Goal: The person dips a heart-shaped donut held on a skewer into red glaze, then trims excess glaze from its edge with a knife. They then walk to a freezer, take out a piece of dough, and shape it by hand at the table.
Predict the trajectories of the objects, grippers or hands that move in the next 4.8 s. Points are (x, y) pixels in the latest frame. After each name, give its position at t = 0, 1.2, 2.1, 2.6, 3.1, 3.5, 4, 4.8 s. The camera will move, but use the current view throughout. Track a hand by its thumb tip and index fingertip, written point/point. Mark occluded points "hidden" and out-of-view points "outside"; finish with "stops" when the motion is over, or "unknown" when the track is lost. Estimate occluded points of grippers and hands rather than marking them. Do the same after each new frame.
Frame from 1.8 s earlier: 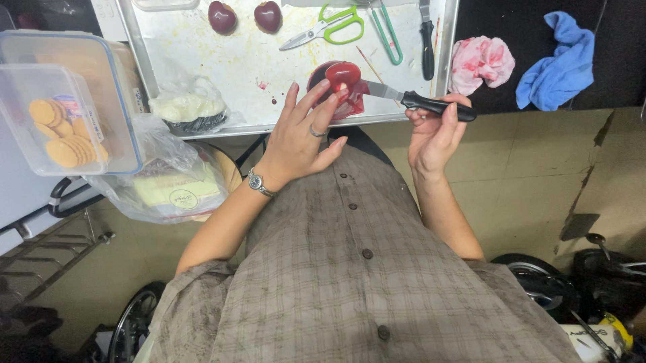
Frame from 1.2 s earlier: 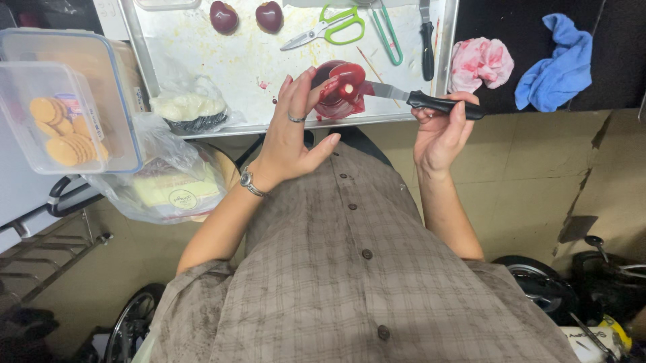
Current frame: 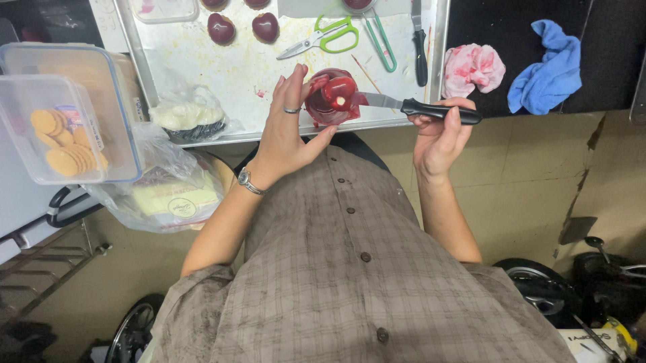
red glazed heart-shaped donut: (340, 92) (350, 90) (351, 91) (348, 90) (345, 92) (353, 83) outside outside
black-handled offset spatula: (414, 107) (418, 101) (423, 97) (422, 95) (419, 95) (426, 90) outside outside
left hand: (332, 129)/(298, 65) (314, 138)/(291, 86) (318, 131)/(295, 83) (328, 131)/(305, 81) (335, 134)/(315, 82) (335, 137)/(315, 85) (330, 137)/(309, 90) unknown
right hand: (457, 110)/(451, 104) (462, 102)/(453, 98) (471, 92)/(460, 89) (470, 88)/(459, 86) (466, 88)/(455, 87) (472, 87)/(464, 84) outside outside

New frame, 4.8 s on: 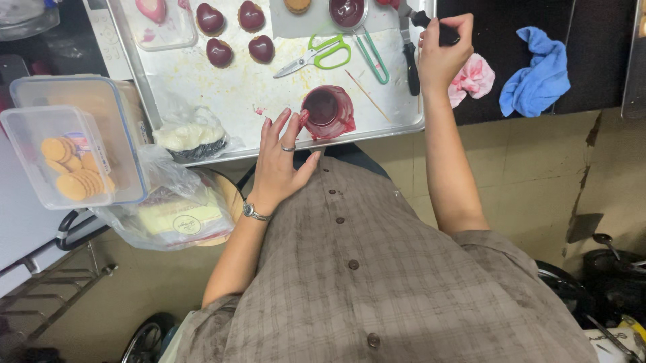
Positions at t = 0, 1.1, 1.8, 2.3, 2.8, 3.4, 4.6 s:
red glazed heart-shaped donut: (387, 2) (389, 6) (390, 11) (385, 14) (385, 16) (387, 15) (390, 21)
black-handled offset spatula: (422, 19) (422, 22) (424, 25) (422, 30) (423, 32) (429, 30) (441, 84)
right hand: (435, 17)/(442, 25) (437, 20)/(445, 29) (439, 26)/(447, 35) (440, 28)/(449, 38) (442, 29)/(452, 39) (448, 30)/(456, 41) (445, 117)/(446, 107)

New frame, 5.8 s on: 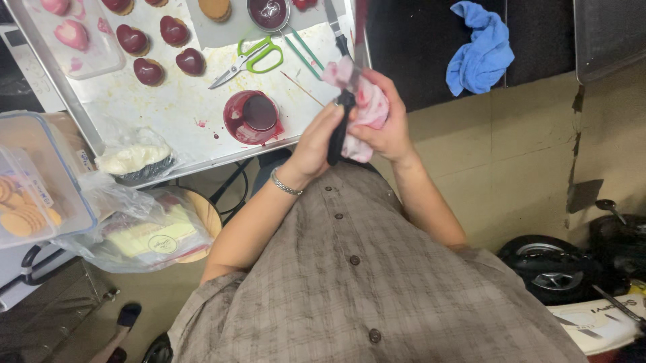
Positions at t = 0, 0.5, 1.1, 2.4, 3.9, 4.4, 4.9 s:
black-handled offset spatula: (346, 98) (374, 96) (400, 50) (347, 94) (363, 88) (364, 91) (355, 82)
pink-stained white cloth: (365, 106) (355, 92) (375, 82) (394, 66) (391, 57) stops
left hand: (334, 104)/(350, 110) (369, 122)/(378, 109) (359, 129)/(358, 128) (359, 126)/(368, 119) (372, 148)/(373, 119) (339, 163)/(340, 137) (335, 162)/(330, 140)
right hand: (361, 120)/(373, 76) (390, 74)/(380, 68) (392, 57)/(386, 54) (397, 56)/(413, 24) (400, 95)/(393, 93) (401, 96)/(395, 92) (396, 92)/(394, 76)

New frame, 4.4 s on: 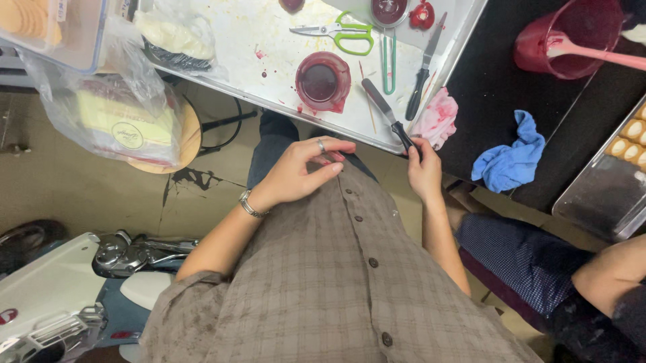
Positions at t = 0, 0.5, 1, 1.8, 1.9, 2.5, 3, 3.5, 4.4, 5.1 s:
black-handled offset spatula: (395, 123) (393, 111) (384, 118) (142, 268) hidden hidden hidden hidden hidden hidden
left hand: (337, 167)/(351, 146) (332, 164)/(341, 143) (249, 190)/(251, 170) (6, 319)/(11, 253) outside outside outside outside outside outside
right hand: (412, 147)/(410, 140) (410, 141)/(417, 127) (397, 140)/(411, 133) (158, 180)/(164, 173) (140, 184)/(140, 174) outside outside outside outside outside

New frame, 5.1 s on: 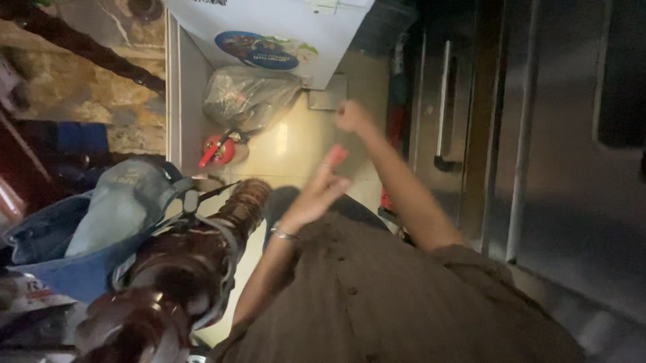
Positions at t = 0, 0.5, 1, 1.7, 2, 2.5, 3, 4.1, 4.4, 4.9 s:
left hand: (344, 184)/(335, 147) (264, 51)/(270, 53) (275, 23)/(280, 25) outside outside outside outside outside outside outside
right hand: (330, 112)/(331, 109) outside (385, 5)/(371, 18) outside outside outside outside outside outside outside

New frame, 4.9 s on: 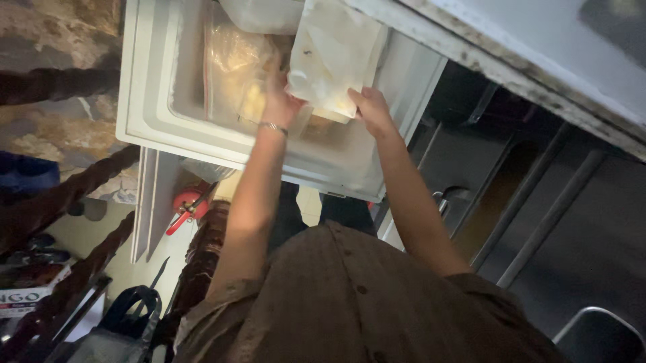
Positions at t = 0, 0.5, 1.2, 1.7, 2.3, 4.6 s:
white chest freezer lid: (545, 55) (545, 55) (545, 55) (545, 55) (545, 55) (343, 181)
white silicone mold: (335, 58) (332, 60) (331, 67) (332, 72) (330, 72) hidden
left hand: (279, 33)/(315, 32) (328, 76)/(336, 87) (337, 84)/(335, 75) (344, 89)/(332, 90) (342, 88)/(335, 85) (405, 306)/(413, 323)
right hand: (340, 78)/(336, 81) (327, 88)/(342, 89) (329, 90)/(329, 102) (326, 108)/(325, 106) (333, 106)/(330, 107) (523, 175)/(498, 130)

